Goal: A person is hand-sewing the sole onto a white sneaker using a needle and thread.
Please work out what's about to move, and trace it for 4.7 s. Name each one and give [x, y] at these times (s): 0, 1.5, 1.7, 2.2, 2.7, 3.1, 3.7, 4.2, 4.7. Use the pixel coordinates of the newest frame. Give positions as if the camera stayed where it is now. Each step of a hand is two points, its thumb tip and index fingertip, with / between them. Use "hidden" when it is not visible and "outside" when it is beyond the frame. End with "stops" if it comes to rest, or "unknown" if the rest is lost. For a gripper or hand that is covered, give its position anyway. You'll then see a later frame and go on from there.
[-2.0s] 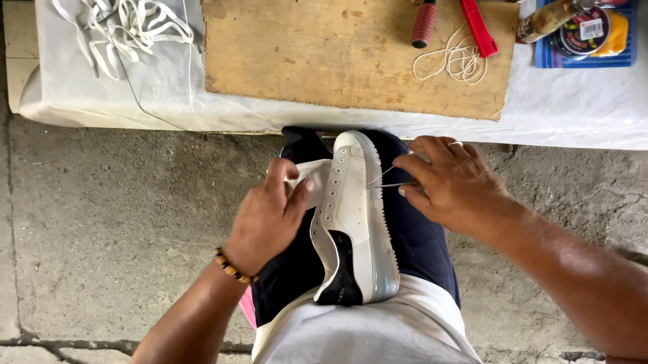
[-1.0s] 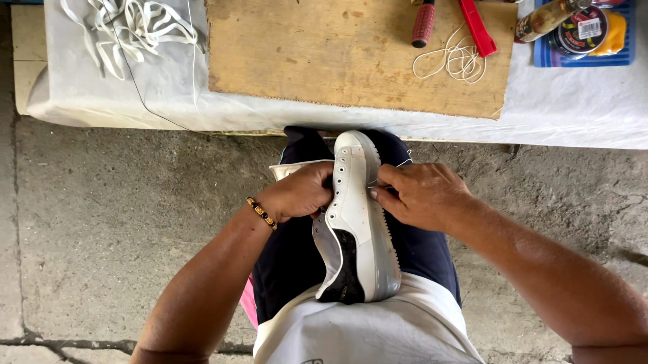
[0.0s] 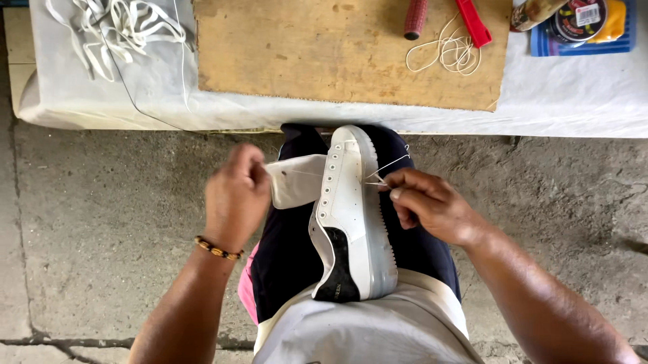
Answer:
white sneaker with black heel: [349, 215] [354, 232] [353, 233] [353, 228] [347, 236] [350, 217] stops
stitching awl: [393, 188] [482, 198] [424, 179] [440, 162] [400, 162] [511, 124] [401, 183] [385, 186] [386, 182]
white sewing thread: [385, 170] [420, 148] [388, 168] [397, 164] [394, 137] [369, 152] [370, 180] [372, 183] [370, 187]
left hand: [262, 173]/[265, 166] [397, 154]/[400, 155] [390, 128]/[402, 118] [382, 177]/[392, 145] [405, 132]/[409, 123] [315, 156]/[316, 146] [308, 190]/[304, 190] [316, 194]/[309, 192] [293, 166]/[266, 166]
right hand: [398, 191]/[389, 195] [471, 222]/[438, 180] [399, 193]/[395, 187] [425, 169]/[423, 157] [385, 170]/[387, 166] [481, 125]/[489, 90] [379, 175]/[369, 169] [366, 201]/[387, 204] [363, 202]/[394, 204]

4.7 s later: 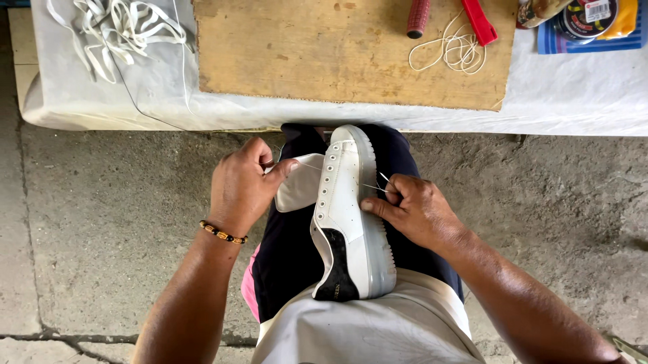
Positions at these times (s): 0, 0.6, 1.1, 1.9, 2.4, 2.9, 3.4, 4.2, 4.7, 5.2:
stitching awl: [387, 181] [413, 174] [384, 195] [374, 191] [371, 185] [384, 189] [371, 185] [402, 199] [387, 182] [386, 182]
white sewing thread: [372, 186] [380, 155] [380, 155] [380, 155] [380, 155] [379, 163] [383, 149] [379, 182] stops
left hand: [293, 166]/[266, 166] [353, 200]/[349, 184] [360, 207]/[356, 193] [355, 210]/[350, 197] [344, 190]/[337, 180] [291, 195]/[291, 192] [331, 195]/[344, 190] [326, 188]/[330, 180] [235, 156]/[240, 149] [330, 195]/[333, 176]
right hand: [364, 201]/[396, 203] [420, 194]/[403, 184] [408, 204]/[389, 188] [410, 197]/[378, 188] [399, 191]/[376, 182] [396, 193]/[385, 184] [379, 186]/[380, 187] [401, 188]/[407, 208] [396, 185]/[384, 178] [394, 182]/[383, 178]

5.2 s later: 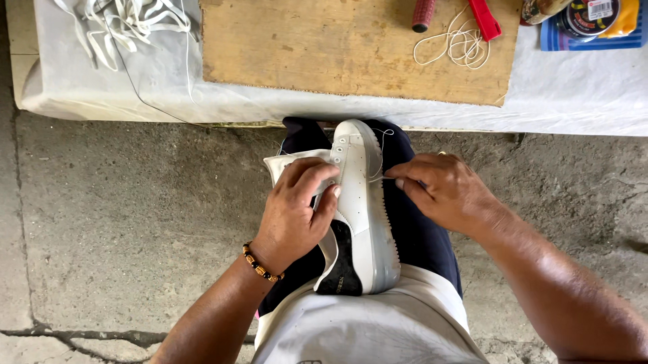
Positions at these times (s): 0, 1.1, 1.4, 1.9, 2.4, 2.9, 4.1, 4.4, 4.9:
white sneaker with black heel: [354, 210] [363, 232] [363, 228] [357, 221] [364, 231] [358, 212] [354, 211] stops
stitching awl: [389, 178] [458, 198] [451, 200] [437, 171] [431, 191] [516, 157] [447, 209] [395, 179] [396, 181]
white sewing thread: [378, 176] [411, 172] [437, 152] [397, 164] [430, 109] [444, 157] [396, 190] [378, 182] [376, 181]
left hand: [334, 189]/[338, 169] [383, 186]/[394, 167] [404, 149]/[407, 149] [386, 138]/[389, 116] [435, 133]/[446, 119] [351, 140]/[359, 115] [317, 189]/[323, 185] [316, 181]/[301, 178] [296, 159]/[276, 163]
right hand: [398, 178]/[386, 174] [460, 187]/[430, 185] [451, 209]/[425, 186] [418, 156]/[412, 161] [421, 153]/[418, 164] [523, 107]/[520, 96] [442, 183]/[441, 207] [373, 197]/[389, 185] [377, 194]/[390, 189]

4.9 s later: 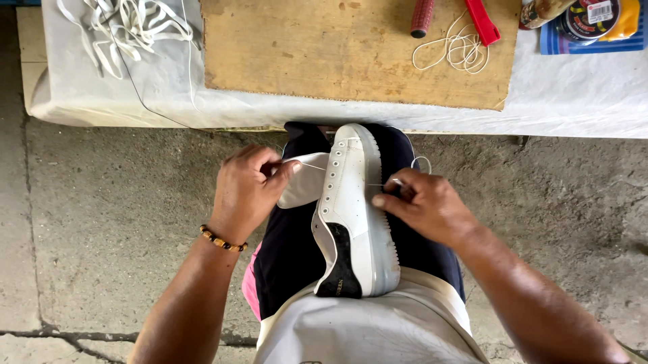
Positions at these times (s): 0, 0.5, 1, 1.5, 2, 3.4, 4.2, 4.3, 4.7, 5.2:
stitching awl: [397, 184] [413, 171] [386, 196] [377, 190] [364, 188] [372, 188] [432, 203] [428, 205] [390, 179] [392, 187]
white sewing thread: [376, 185] [388, 201] [388, 201] [388, 201] [388, 201] hidden [394, 183] [392, 186] [378, 181] [379, 187]
left hand: [296, 163]/[277, 167] [360, 207]/[351, 191] [363, 212]/[357, 199] [364, 214]/[356, 200] [363, 213]/[354, 198] [345, 189]/[359, 178] [336, 187]/[343, 168] [326, 188]/[331, 171] [285, 168]/[287, 154] [324, 184]/[328, 166]
right hand: [377, 197]/[390, 192] [422, 188]/[407, 178] [410, 208]/[391, 191] [410, 200]/[381, 190] [402, 193]/[377, 188] [378, 190]/[380, 186] [421, 181]/[418, 204] [422, 176]/[412, 200] [401, 182]/[391, 175] [404, 187]/[399, 181]

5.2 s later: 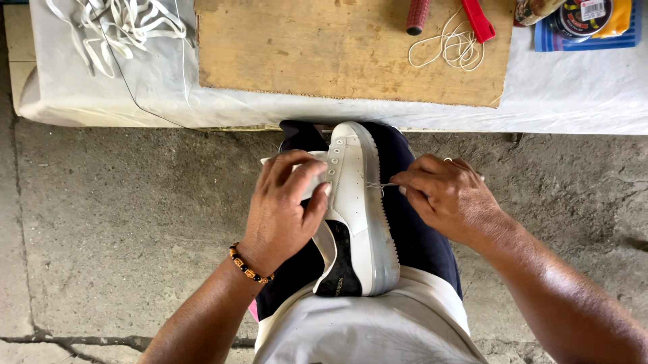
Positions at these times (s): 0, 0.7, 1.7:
white sneaker with black heel: [354, 212] [355, 211] [369, 234]
stitching awl: [389, 185] [423, 178] [413, 163]
white sewing thread: [377, 186] [393, 175] [452, 135]
left hand: [321, 183]/[325, 165] [352, 208]/[351, 174] [424, 120]/[427, 101]
right hand: [401, 185]/[396, 180] [425, 182]/[409, 172] [390, 165]/[400, 188]

